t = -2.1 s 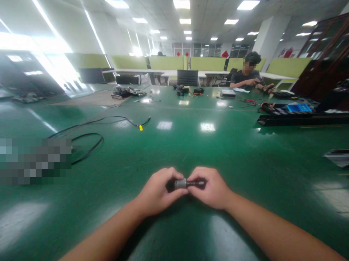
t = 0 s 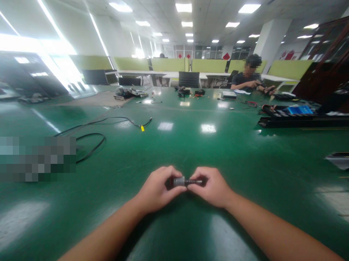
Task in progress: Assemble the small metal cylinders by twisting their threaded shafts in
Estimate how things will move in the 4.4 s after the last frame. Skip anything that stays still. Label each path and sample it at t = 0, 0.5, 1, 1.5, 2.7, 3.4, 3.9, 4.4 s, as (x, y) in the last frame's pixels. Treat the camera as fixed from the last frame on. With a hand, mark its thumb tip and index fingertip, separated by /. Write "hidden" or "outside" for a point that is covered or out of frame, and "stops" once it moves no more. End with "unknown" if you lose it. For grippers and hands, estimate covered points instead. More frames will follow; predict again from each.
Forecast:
small metal cylinder with threaded shaft: (183, 181) (183, 181) (181, 179) (180, 178) (178, 177) (177, 176) (176, 175) (171, 167)
left hand: (184, 188)/(180, 180) (183, 187)/(180, 179) (182, 186)/(179, 177) (181, 184)/(178, 176) (178, 182)/(176, 175) (178, 182)/(175, 175) (177, 182)/(175, 175) (173, 172)/(161, 175)
right hand: (189, 186)/(193, 186) (190, 186)/(194, 185) (191, 184)/(195, 184) (192, 183)/(195, 183) (192, 182)/(195, 181) (192, 181)/(196, 180) (193, 181)/(197, 180) (205, 162)/(206, 172)

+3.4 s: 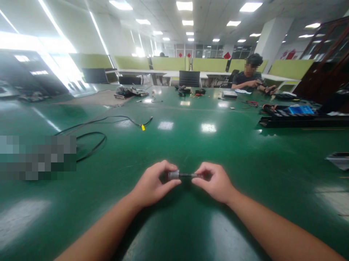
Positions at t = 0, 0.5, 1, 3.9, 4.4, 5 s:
small metal cylinder with threaded shaft: (178, 175) (177, 174) (171, 166) hidden hidden hidden
left hand: (178, 181)/(176, 174) (178, 181)/(176, 174) (174, 171)/(162, 173) unknown
right hand: (193, 180)/(197, 179) (194, 180)/(198, 179) (206, 162)/(207, 171) (188, 201)/(185, 204) (185, 208)/(182, 203) (197, 177)/(194, 169)

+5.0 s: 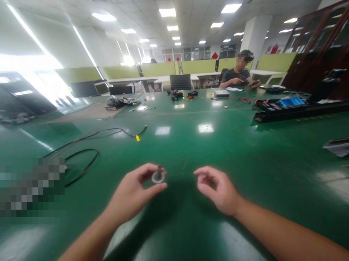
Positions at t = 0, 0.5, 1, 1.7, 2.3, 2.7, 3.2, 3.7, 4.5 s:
small metal cylinder with threaded shaft: (158, 176) (185, 188) (186, 194) stops
left hand: (164, 186)/(161, 176) (187, 196)/(186, 182) (188, 203)/(186, 193) stops
right hand: (198, 186)/(194, 178) (198, 196)/(192, 178) (199, 200)/(193, 191) (197, 201)/(193, 194) (196, 201)/(192, 194) (195, 201)/(191, 196) (194, 200)/(191, 197) (194, 198)/(191, 197) (195, 198)/(194, 196)

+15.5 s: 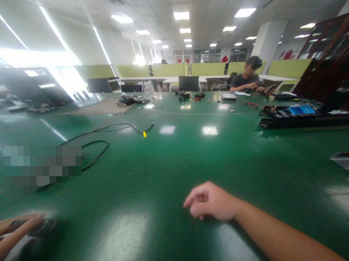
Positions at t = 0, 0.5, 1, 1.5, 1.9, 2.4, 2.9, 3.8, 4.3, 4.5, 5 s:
small metal cylinder with threaded shaft: hidden hidden (103, 187) (183, 177) (184, 185) (185, 187) (185, 189) stops
right hand: (188, 216)/(185, 210) (188, 216)/(184, 210) (187, 217)/(184, 211) (200, 189)/(196, 168) (196, 195)/(193, 180) (193, 196)/(190, 187) (192, 194)/(189, 189) (192, 196)/(190, 192) stops

